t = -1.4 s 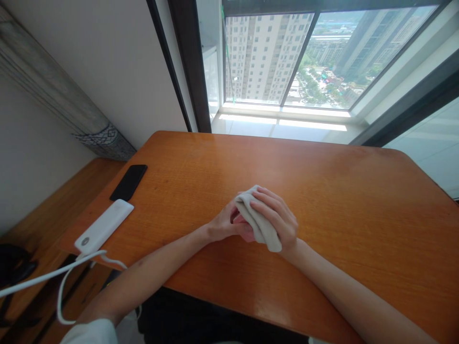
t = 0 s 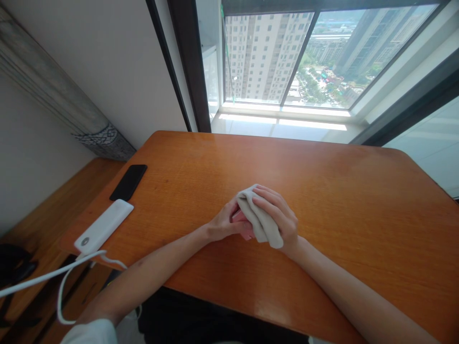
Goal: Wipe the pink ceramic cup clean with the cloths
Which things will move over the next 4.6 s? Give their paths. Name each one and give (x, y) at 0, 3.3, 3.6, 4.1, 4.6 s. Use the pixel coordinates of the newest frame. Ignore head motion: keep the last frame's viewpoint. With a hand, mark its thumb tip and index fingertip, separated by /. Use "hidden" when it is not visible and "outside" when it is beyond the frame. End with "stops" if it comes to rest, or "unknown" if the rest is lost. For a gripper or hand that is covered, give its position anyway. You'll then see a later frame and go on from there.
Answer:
pink faceted ceramic cup: hidden hidden (254, 226) (256, 222) (246, 220)
light grey cloth: (260, 217) (267, 220) (272, 214) (275, 202) (269, 213)
right hand: (256, 224)/(256, 200) (266, 229)/(255, 207) (272, 219)/(257, 201) (273, 205)/(260, 195) (267, 223)/(262, 194)

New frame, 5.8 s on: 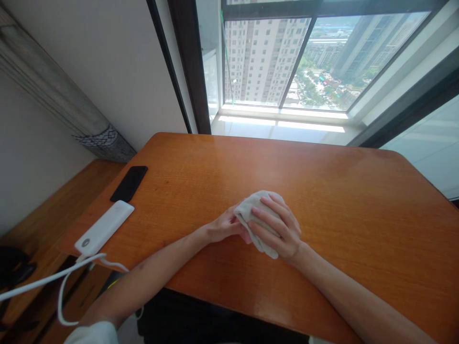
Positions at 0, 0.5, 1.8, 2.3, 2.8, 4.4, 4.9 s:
pink faceted ceramic cup: (246, 226) (244, 227) (236, 199) (237, 217) hidden (253, 232) (240, 208)
light grey cloth: (257, 220) (257, 221) (274, 200) (253, 211) (250, 217) hidden (253, 238)
right hand: (253, 231)/(246, 233) (254, 228)/(254, 210) (269, 205)/(272, 186) (257, 242)/(238, 194) (247, 220)/(234, 194) unknown

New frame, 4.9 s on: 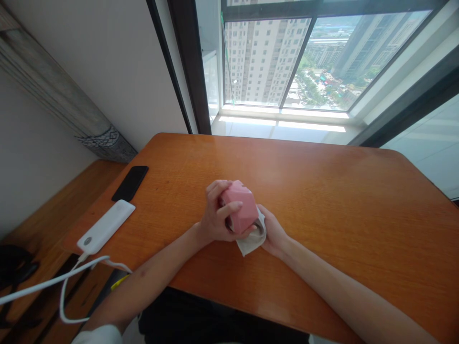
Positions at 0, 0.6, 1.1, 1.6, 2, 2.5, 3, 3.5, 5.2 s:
pink faceted ceramic cup: (240, 206) (228, 192) (232, 206) (237, 225) (244, 221) (250, 220) (259, 208) (254, 222) (265, 208)
light grey cloth: (252, 236) (262, 218) (235, 201) (239, 206) (256, 210) (264, 206) (276, 199) (263, 196) (285, 197)
left hand: (245, 224)/(230, 202) (209, 172)/(231, 175) (262, 216)/(244, 199) (239, 217)/(244, 186) (253, 248)/(248, 196) (256, 248)/(264, 219) (264, 246)/(246, 191) (252, 258)/(258, 211) (242, 210)/(246, 194)
right hand: (247, 204)/(239, 209) (284, 207)/(277, 194) (233, 225)/(218, 216) (246, 216)/(235, 189) (255, 199)/(247, 181) (260, 195)/(253, 200) (270, 194)/(263, 198) (262, 195)/(252, 194) (288, 192)/(271, 189)

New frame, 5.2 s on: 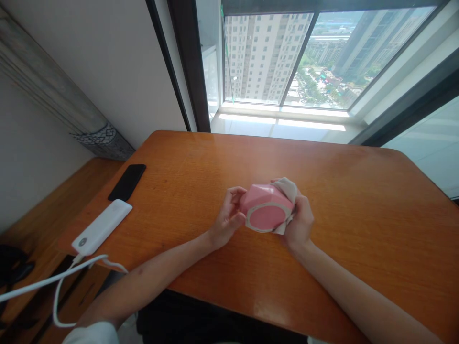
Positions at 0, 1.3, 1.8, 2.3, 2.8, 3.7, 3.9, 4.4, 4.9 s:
pink faceted ceramic cup: (266, 208) (245, 251) (240, 236) (239, 255) (239, 241) (243, 250) (236, 245) (230, 254) (241, 247)
light grey cloth: (286, 197) (273, 235) (246, 251) (265, 257) (242, 244) (242, 237) (246, 241) (255, 250) (272, 190)
left hand: (242, 211)/(246, 193) (225, 222)/(220, 241) (230, 211)/(224, 241) (226, 203)/(218, 239) (228, 195)/(224, 232) (236, 195)/(229, 226) (233, 190)/(224, 228) (230, 191)/(218, 223) (224, 184)/(222, 227)
right hand: (289, 192)/(271, 188) (275, 229)/(257, 235) (253, 251)/(242, 251) (271, 248)/(253, 257) (255, 240)/(239, 238) (255, 231)/(244, 236) (260, 231)/(242, 235) (270, 227)/(261, 235) (278, 179)/(280, 186)

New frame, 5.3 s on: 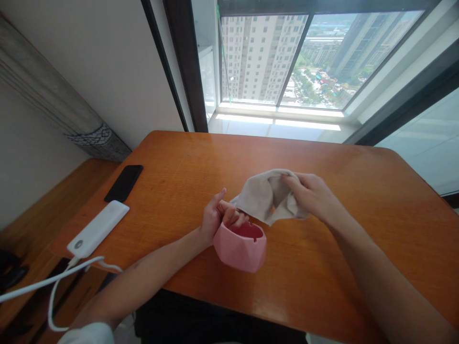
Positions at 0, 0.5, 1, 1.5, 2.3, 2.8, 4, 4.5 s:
pink faceted ceramic cup: (240, 246) (242, 245) (229, 240) (231, 266) (234, 253) (233, 240) (236, 246) (235, 235)
light grey cloth: (267, 197) (279, 204) (249, 248) (254, 255) (264, 279) (248, 268) (261, 282) (249, 265)
left hand: (217, 182)/(220, 227) (228, 187)/(222, 227) (222, 191)/(217, 223) (230, 195)/(218, 236) (229, 196)/(217, 231) (236, 201)/(228, 232) (226, 187)/(218, 225) (236, 200)/(234, 233)
right hand: (284, 177)/(288, 195) (292, 195)/(308, 214) (236, 230)/(244, 244) (250, 258)/(275, 269) (261, 240)/(273, 256) (241, 223)/(247, 243) (268, 227)/(260, 251) (242, 218)/(249, 239)

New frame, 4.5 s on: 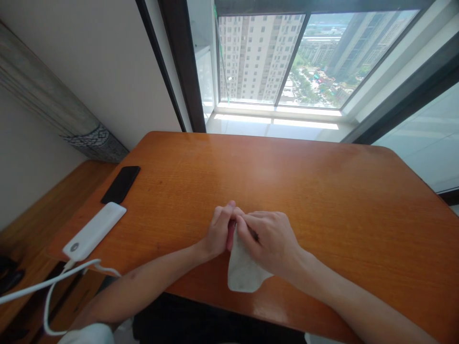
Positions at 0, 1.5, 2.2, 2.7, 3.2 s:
pink faceted ceramic cup: (232, 236) (230, 248) (233, 255) (241, 232) (233, 253)
light grey cloth: (245, 266) (252, 290) (266, 290) (256, 271) (264, 291)
left hand: (233, 200)/(231, 234) (221, 193)/(219, 232) (231, 200)/(214, 229) (239, 217)/(242, 242) (226, 197)/(212, 231)
right hand: (238, 219)/(246, 240) (250, 242)/(261, 266) (274, 235)/(262, 256) (242, 224)/(258, 246) (270, 239)/(254, 256)

